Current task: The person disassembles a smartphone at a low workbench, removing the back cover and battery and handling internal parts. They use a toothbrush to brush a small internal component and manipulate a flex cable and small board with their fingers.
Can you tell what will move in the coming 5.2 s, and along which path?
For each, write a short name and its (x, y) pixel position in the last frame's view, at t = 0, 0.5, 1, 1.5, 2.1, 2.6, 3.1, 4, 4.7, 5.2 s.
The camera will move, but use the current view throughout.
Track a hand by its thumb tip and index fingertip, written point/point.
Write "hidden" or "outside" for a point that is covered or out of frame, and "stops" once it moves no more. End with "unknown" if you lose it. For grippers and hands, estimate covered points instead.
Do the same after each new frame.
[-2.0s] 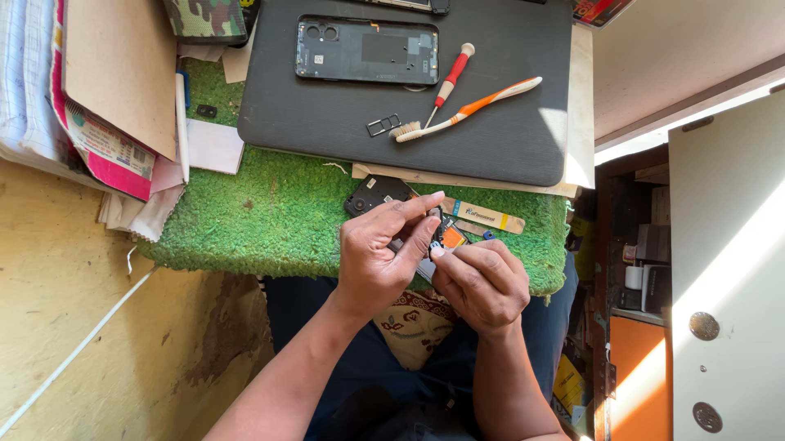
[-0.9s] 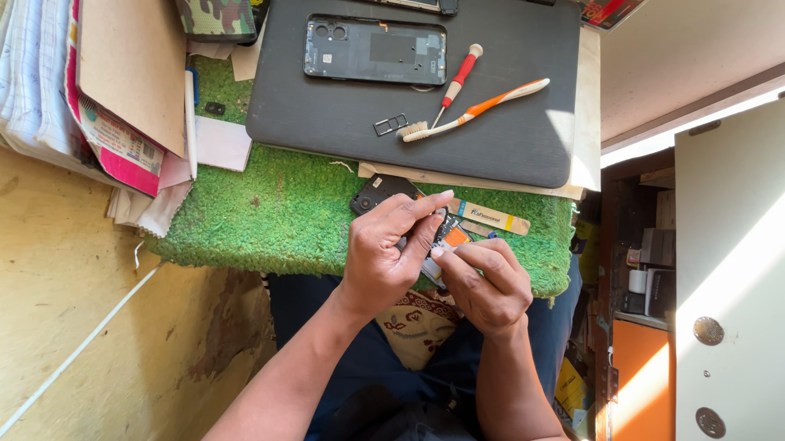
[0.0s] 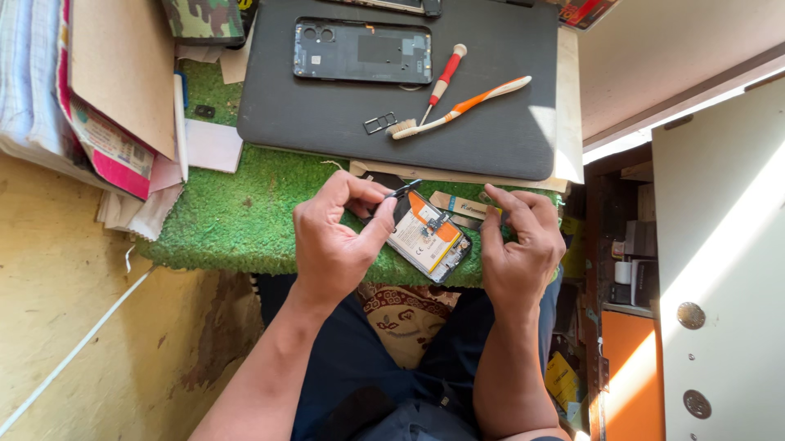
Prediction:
black plastic phone bracket: (400, 191) (343, 193) (411, 208) (422, 218) stops
small charging circuit board: hidden hidden hidden hidden (453, 247) (452, 248) (464, 251) (470, 244) stops
left hand: (392, 200)/(379, 198) (348, 192)/(346, 176) (393, 212)/(392, 201) (428, 241)/(426, 213) (441, 254)/(439, 236) (448, 267)/(445, 240) (457, 260)/(450, 249) (460, 253)/(462, 236) (458, 257)/(457, 243) (452, 246)/(446, 237)
right hand: (491, 209)/(494, 185) (442, 224)/(443, 206) (480, 210)/(489, 206) (469, 243)/(487, 230) (452, 265)/(480, 235) (454, 258)/(472, 246) (463, 249)/(478, 242) (470, 243)/(481, 235) (468, 249)/(484, 244) (473, 245)/(489, 238)

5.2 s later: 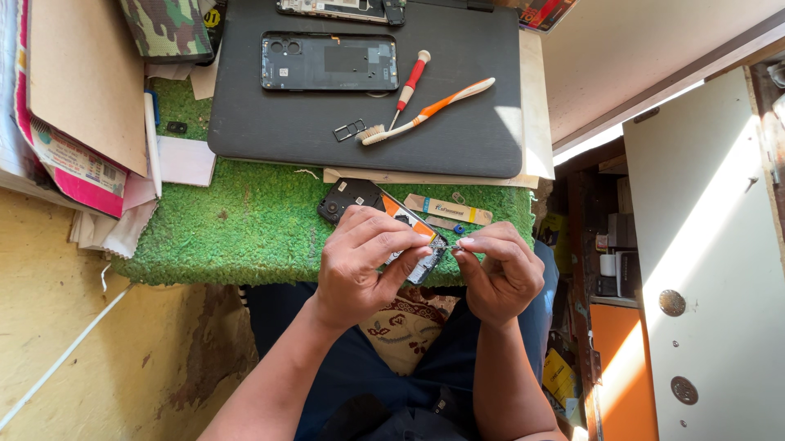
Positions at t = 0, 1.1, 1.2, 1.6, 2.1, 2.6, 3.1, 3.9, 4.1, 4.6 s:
small charging circuit board: (451, 249) (447, 249) (447, 244) (400, 245) stops
small black speaker module: (395, 12) (395, 12) (395, 12) (395, 12) (395, 12) (400, 6) outside (425, 234) (425, 243) (428, 241)
left hand: (428, 247)/(422, 238) (427, 248)/(421, 245) (404, 229)/(404, 222) (375, 206)/(370, 202) (367, 192)/(364, 190) (378, 196)/(375, 194) (380, 194)/(378, 193) (418, 235)/(417, 223) (416, 245)/(423, 228) (424, 249)/(429, 229)
right hand: (452, 246)/(468, 238) (452, 248)/(469, 237) (455, 239)/(469, 227) (427, 247)/(435, 221) (449, 141)/(452, 117) (397, 30)/outside outside (439, 236)/(460, 211) (435, 249)/(471, 219) (441, 246)/(490, 239)

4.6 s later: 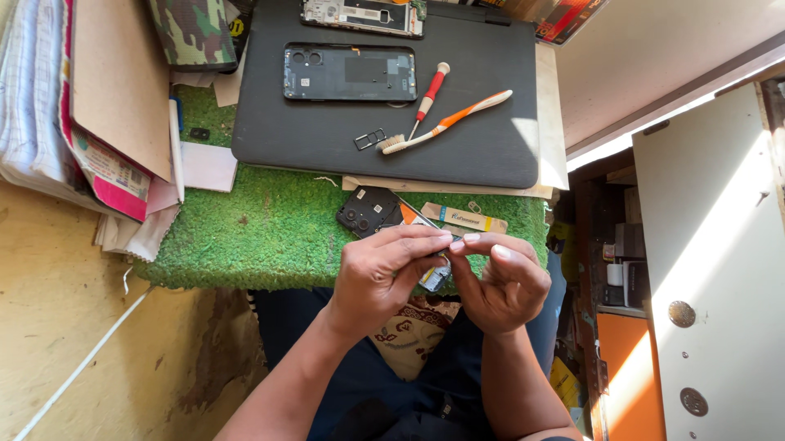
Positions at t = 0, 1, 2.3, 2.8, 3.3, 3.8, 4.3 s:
small black speaker module: (446, 250) (394, 213) (410, 222) (409, 221) (396, 207) (388, 204) (385, 203)
orange and white toothbrush: (446, 121) (446, 121) (472, 238) (500, 204) outside outside (551, 24)
silver phone midframe: (363, 13) (363, 13) (363, 13) (363, 13) (363, 7) (373, 12) (468, 10)
orange flex cable: outside outside outside outside outside (407, 3) hidden
left hand: (438, 257)/(444, 237) (394, 214)/(391, 200) (409, 231)/(405, 217) (410, 229)/(404, 215) (397, 215)/(390, 203) (390, 213)/(381, 200) (387, 209)/(380, 199)
right hand: (454, 254)/(506, 248) (469, 163)/(466, 130) (467, 241)/(462, 233) (493, 192)/(495, 190) (403, 24)/outside (404, 53)/outside (490, 71)/(539, 33)

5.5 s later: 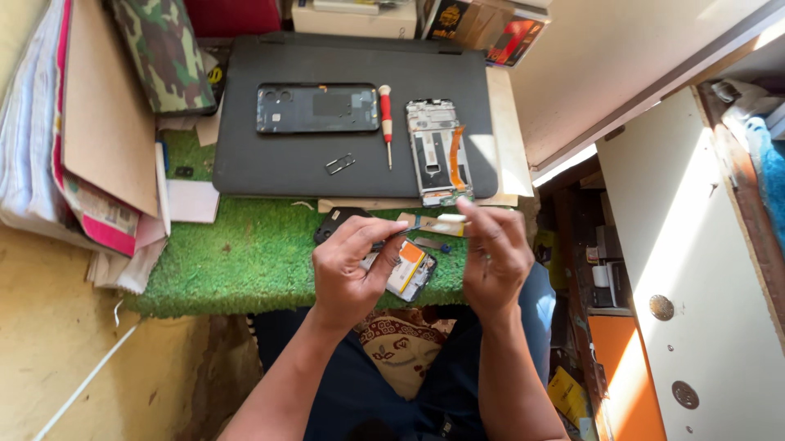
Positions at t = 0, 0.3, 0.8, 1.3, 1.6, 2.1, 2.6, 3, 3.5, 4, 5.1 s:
small black speaker module: (406, 229) (404, 231) (410, 231) (411, 226) (410, 227) (413, 230) (409, 236) (409, 238) (410, 239) (407, 240) (433, 252)
orange and white toothbrush: (481, 223) (463, 232) (470, 243) (482, 240) (481, 242) (477, 233) (472, 241) (473, 242) (473, 238) (470, 237) (500, 280)
left hand: (402, 235)/(400, 221) (401, 236)/(400, 225) (401, 239)/(401, 229) (403, 237)/(400, 226) (402, 240)/(399, 227) (402, 244)/(399, 234) (404, 242)/(401, 231) (406, 243)/(403, 231) (410, 246)/(404, 235) (414, 249)/(410, 235) (434, 270)/(430, 234)
right hand: (473, 221)/(466, 200) (449, 237)/(439, 221) (445, 243)/(440, 233) (452, 239)/(445, 231) (452, 240)/(447, 231) (452, 236)/(450, 226) (450, 242)/(447, 236) (449, 241)/(446, 238) (453, 240)/(444, 235) (445, 242)/(441, 234) (440, 262)/(453, 233)

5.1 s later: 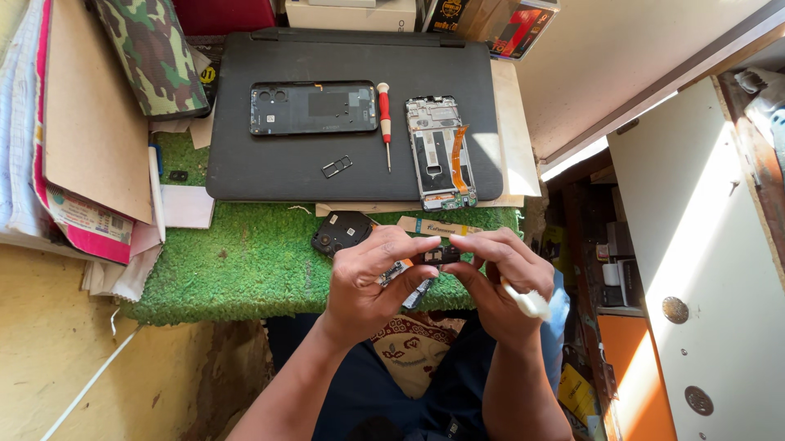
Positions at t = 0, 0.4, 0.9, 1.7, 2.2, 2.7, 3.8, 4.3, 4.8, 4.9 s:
small black speaker module: (435, 256) (442, 264) (405, 223) (361, 182) stops
orange and white toothbrush: (505, 284) (509, 290) (519, 281) (487, 217) (496, 214) (490, 203) (510, 120) (445, 119) stops
silver phone midframe: (442, 153) (442, 153) (442, 153) (442, 153) (442, 153) (431, 150) (409, 174) (409, 171) (417, 166) (416, 165)
orange flex cable: (457, 159) (457, 159) (457, 159) (457, 159) (457, 159) (447, 160) (427, 184) stops
left hand: (437, 274)/(432, 237) (441, 282)/(432, 244) (403, 237)/(393, 213) (376, 198)/(345, 170) (414, 226)/(414, 210) (425, 227)/(427, 195) (398, 209)/(383, 194) (396, 209)/(379, 196) (400, 211)/(385, 200) (399, 211)/(384, 201)
right hand: (443, 265)/(457, 235) (446, 276)/(463, 248) (458, 252)/(476, 224) (422, 215)/(486, 179) (442, 214)/(481, 183) (474, 197)/(459, 183) (489, 131)/(479, 90) (454, 106)/(453, 83) (455, 198)/(459, 190) (447, 206)/(451, 199)

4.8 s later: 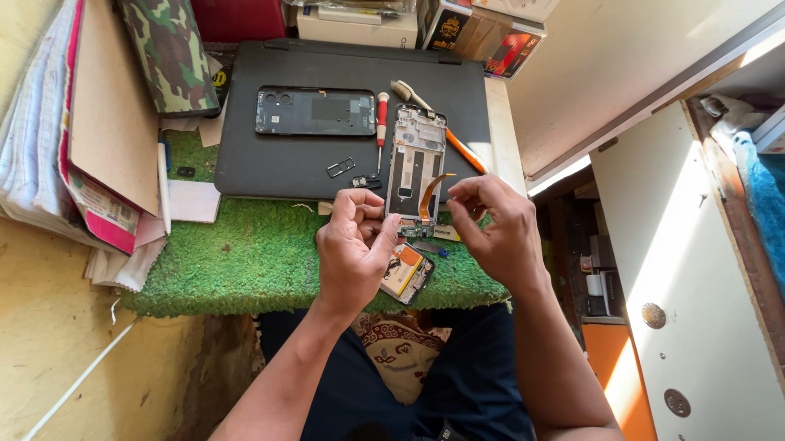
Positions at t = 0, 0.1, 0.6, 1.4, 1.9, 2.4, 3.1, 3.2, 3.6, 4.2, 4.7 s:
silver phone midframe: (416, 170) (415, 170) (410, 170) (401, 177) (408, 179) (383, 171) (401, 168) (402, 168) (394, 168) (371, 173) (372, 168)
orange flex cable: (429, 192) (428, 192) (425, 195) (420, 191) (435, 170) (448, 164) stops
left hand: (396, 216)/(382, 205) (396, 215)/(382, 205) (399, 221)/(385, 215) (386, 223)/(373, 222) (391, 240)/(381, 237) (375, 232)/(366, 230) (391, 236)/(382, 234) (392, 236)/(384, 233) (394, 235)/(386, 232) (398, 239)/(383, 234) (393, 235)/(377, 229)
right hand: (449, 205)/(452, 198) (441, 212)/(444, 206) (423, 229)/(427, 218) (418, 232)/(431, 232) (472, 196)/(477, 196) (458, 194)/(462, 193) (415, 233)/(419, 219) (415, 233)/(418, 219) (414, 232)/(415, 218) (410, 227)/(410, 212) (409, 237)/(416, 213)

